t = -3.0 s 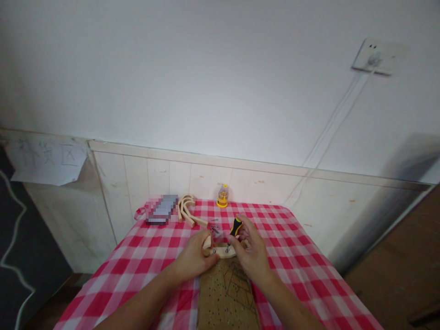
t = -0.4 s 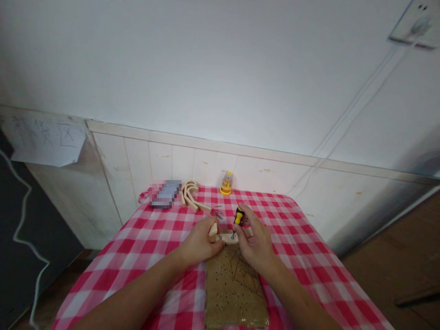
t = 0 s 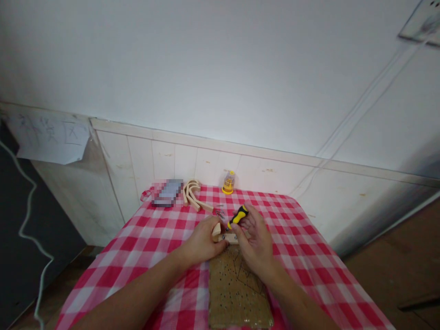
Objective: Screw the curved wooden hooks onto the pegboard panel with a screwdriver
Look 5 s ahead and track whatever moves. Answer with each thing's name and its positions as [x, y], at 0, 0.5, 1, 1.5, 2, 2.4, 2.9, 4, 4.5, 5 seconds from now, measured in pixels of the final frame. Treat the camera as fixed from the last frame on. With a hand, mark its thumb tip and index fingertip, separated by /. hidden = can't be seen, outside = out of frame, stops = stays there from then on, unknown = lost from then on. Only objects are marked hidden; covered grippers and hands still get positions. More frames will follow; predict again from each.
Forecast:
yellow and black screwdriver: [239, 216] [234, 218] [230, 218] [232, 216] [229, 221] [228, 222] [228, 222] [230, 221] [253, 214] [248, 217]
right hand: [236, 223]/[243, 203] [232, 225]/[235, 206] [231, 224]/[230, 204] [231, 223]/[233, 203] [230, 228]/[227, 208] [229, 228]/[225, 209] [227, 227]/[223, 210] [230, 226]/[226, 208] [250, 218]/[256, 200] [247, 221]/[249, 201]

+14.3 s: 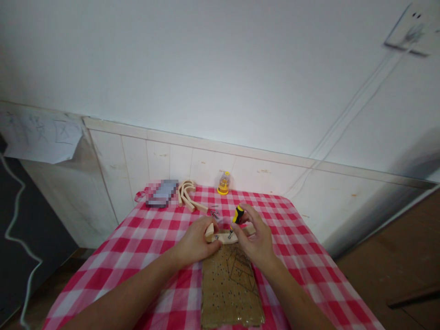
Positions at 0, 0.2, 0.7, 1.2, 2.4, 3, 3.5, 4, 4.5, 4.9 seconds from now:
yellow and black screwdriver: [238, 216] [238, 216] [237, 216] [237, 216] [238, 216] [237, 217] [237, 217] [236, 217] [238, 215] [229, 214]
right hand: [235, 222]/[239, 205] [237, 222]/[239, 204] [236, 222]/[239, 204] [236, 221]/[239, 205] [236, 222]/[239, 205] [235, 221]/[239, 205] [235, 222]/[238, 205] [235, 222]/[237, 205] [235, 221]/[239, 203] [227, 222]/[228, 200]

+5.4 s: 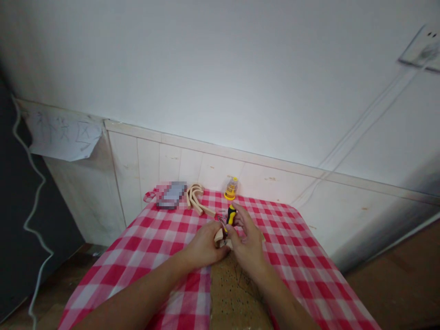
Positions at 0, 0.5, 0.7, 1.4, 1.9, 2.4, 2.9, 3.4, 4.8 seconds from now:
right hand: [229, 224]/[231, 203] [229, 228]/[229, 208] [229, 228]/[231, 209] [228, 229]/[229, 211] stops

